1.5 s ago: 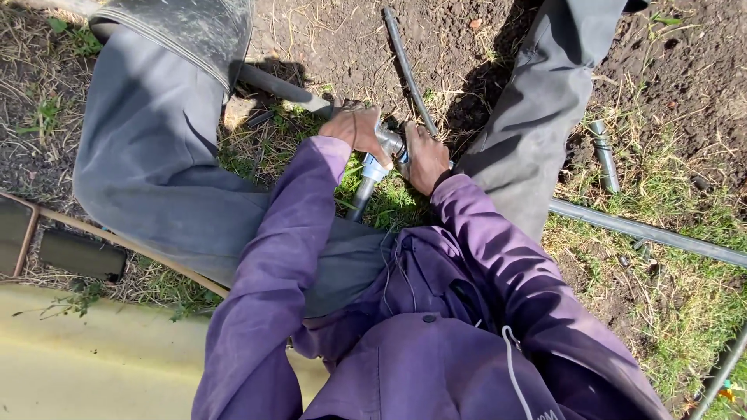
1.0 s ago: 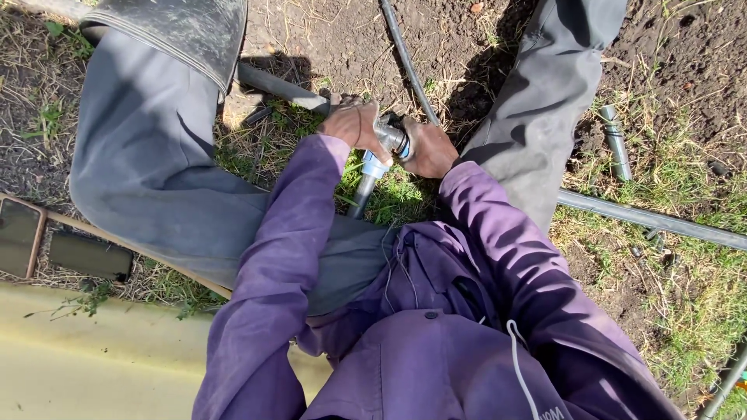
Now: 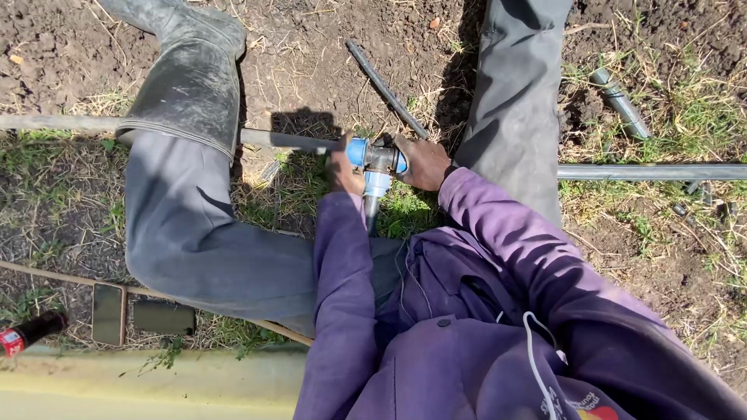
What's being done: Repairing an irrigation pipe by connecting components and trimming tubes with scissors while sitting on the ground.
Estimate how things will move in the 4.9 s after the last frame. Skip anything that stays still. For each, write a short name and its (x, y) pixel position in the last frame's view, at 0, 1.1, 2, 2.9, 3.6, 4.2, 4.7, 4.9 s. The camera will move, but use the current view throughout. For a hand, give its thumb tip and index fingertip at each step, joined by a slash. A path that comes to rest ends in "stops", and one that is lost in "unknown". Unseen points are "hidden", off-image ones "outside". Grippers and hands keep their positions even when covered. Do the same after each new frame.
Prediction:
left hand: (348, 137)/(347, 148) (361, 130)/(357, 139) (370, 149)/(364, 140) (343, 140)/(352, 141) (354, 136)/(363, 127) (348, 138)/(360, 137) (352, 137)/(365, 137) (352, 138)/(359, 147)
right hand: (402, 177)/(399, 144) (401, 177)/(397, 140) (398, 170)/(383, 139) (406, 170)/(398, 139) (407, 164)/(397, 130) (403, 173)/(393, 143) (413, 170)/(402, 145) (417, 169)/(404, 141)

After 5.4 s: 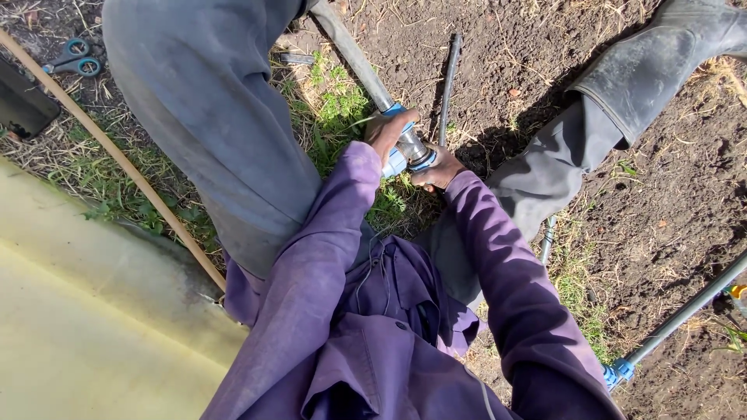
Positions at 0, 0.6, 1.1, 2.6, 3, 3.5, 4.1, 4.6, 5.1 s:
black tee pipe fitting with blue nuts: (410, 146) (418, 147) (426, 150) (421, 148) (416, 143) (419, 145) (425, 146) stops
black smartphone: (16, 100) (16, 100) (16, 100) outside outside outside outside outside outside
left hand: (413, 112)/(404, 127) (420, 112)/(417, 117) (430, 119)/(429, 120) outside outside outside outside (2, 51)/outside (13, 65)/outside
right hand: (412, 183)/(412, 165) (416, 178)/(424, 152) (421, 178)/(439, 151) (429, 160)/(432, 149) (425, 160)/(427, 147) (415, 172)/(432, 153) (451, 150)/(442, 148) (442, 159)/(438, 152) (451, 153)/(443, 151)

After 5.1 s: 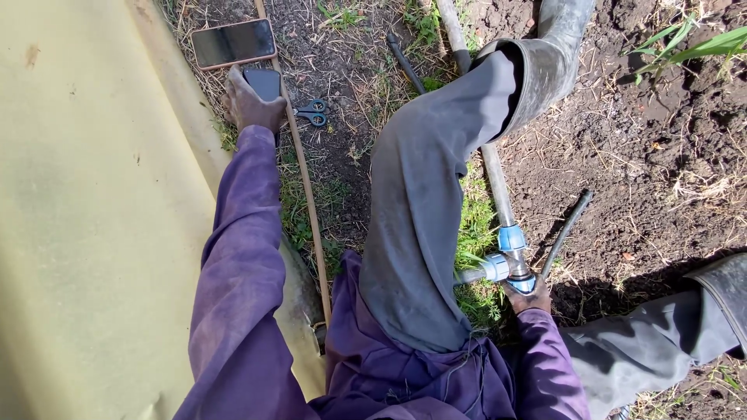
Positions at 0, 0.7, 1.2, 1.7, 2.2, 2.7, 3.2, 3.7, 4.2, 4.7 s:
black smartphone: (263, 96) (298, 129) stops
left hand: (282, 103)/(230, 65) (602, 233)/(579, 191) (516, 219)/(494, 212) (529, 208)/(523, 214) (529, 208)/(523, 213) (529, 207)/(525, 214) (529, 207)/(523, 213) (524, 207)/(520, 213) stops
right hand: (540, 276)/(531, 270) (528, 282)/(527, 277) (501, 281)/(539, 267) (506, 279)/(542, 261) (511, 279)/(531, 264) (508, 278)/(530, 263) (501, 280)/(529, 260) (503, 280)/(547, 268) (501, 283)/(539, 273) (502, 283)/(538, 276)

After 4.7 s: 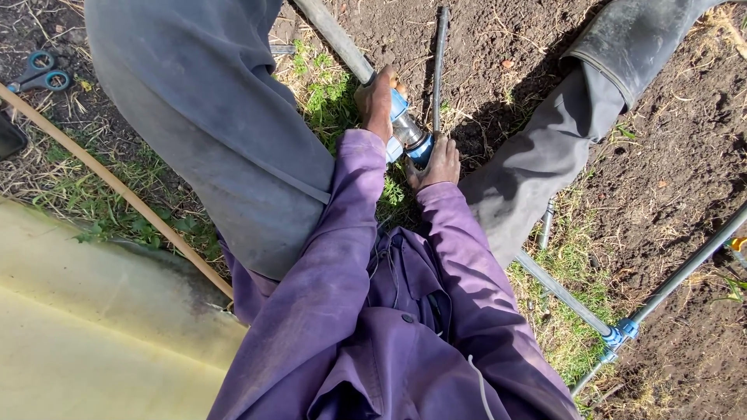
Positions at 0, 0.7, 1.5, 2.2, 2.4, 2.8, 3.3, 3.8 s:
left hand: (392, 69)/(392, 77) (392, 68)/(394, 77) (397, 76)/(386, 79) (407, 98)/(378, 93) (412, 103)/(391, 104) (417, 104)/(413, 107) (396, 102)/(372, 96) (401, 115)/(414, 108)
right hand: (411, 162)/(440, 140) (434, 133)/(436, 136) (410, 161)/(437, 135) (409, 164)/(436, 133) (410, 166)/(435, 136) (408, 168)/(434, 136) (407, 166)/(430, 136) (416, 170)/(436, 142)

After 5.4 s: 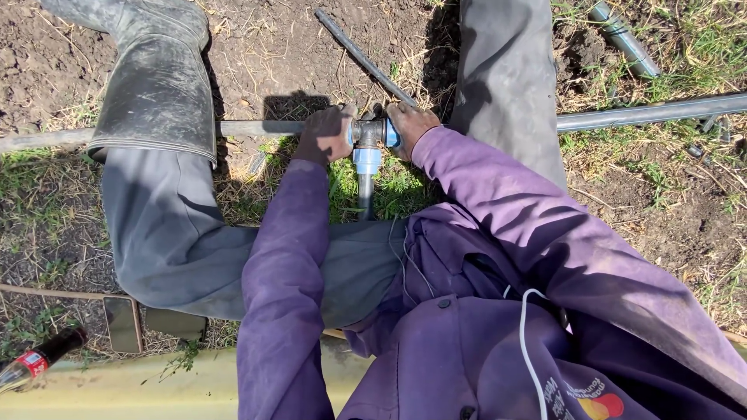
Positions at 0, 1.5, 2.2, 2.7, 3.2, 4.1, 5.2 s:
left hand: (341, 145)/(348, 114) (142, 400)/(175, 392) (328, 113)/(322, 124) (319, 105)/(329, 115) (320, 104)/(334, 105) (327, 95)/(334, 100) (326, 94)/(329, 97)
right hand: (397, 150)/(392, 109) (390, 150)/(388, 102) (393, 150)/(386, 109) (397, 148)/(387, 111) (394, 144)/(385, 106) (396, 133)/(378, 90) (400, 137)/(383, 100)

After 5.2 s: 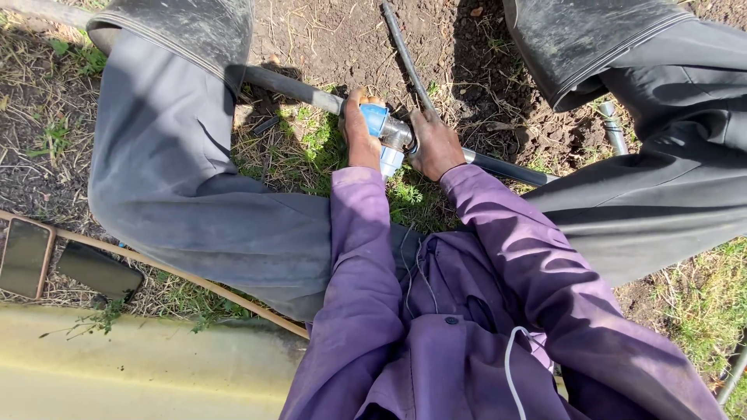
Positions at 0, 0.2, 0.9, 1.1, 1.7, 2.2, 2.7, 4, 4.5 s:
left hand: (363, 87)/(361, 92) (360, 92)/(359, 100) (359, 86)/(359, 92) (359, 88)/(359, 92) (361, 89)/(360, 92) (375, 96)/(365, 103) (380, 102)/(385, 106) (380, 99)/(382, 100) (377, 98)/(379, 98)
right hand: (416, 157)/(414, 117) (417, 160)/(416, 115) (412, 157)/(408, 122) (413, 159)/(408, 119) (412, 160)/(407, 131) (410, 156)/(418, 118) (413, 155)/(420, 125) (414, 157)/(412, 121) (408, 158)/(407, 127)

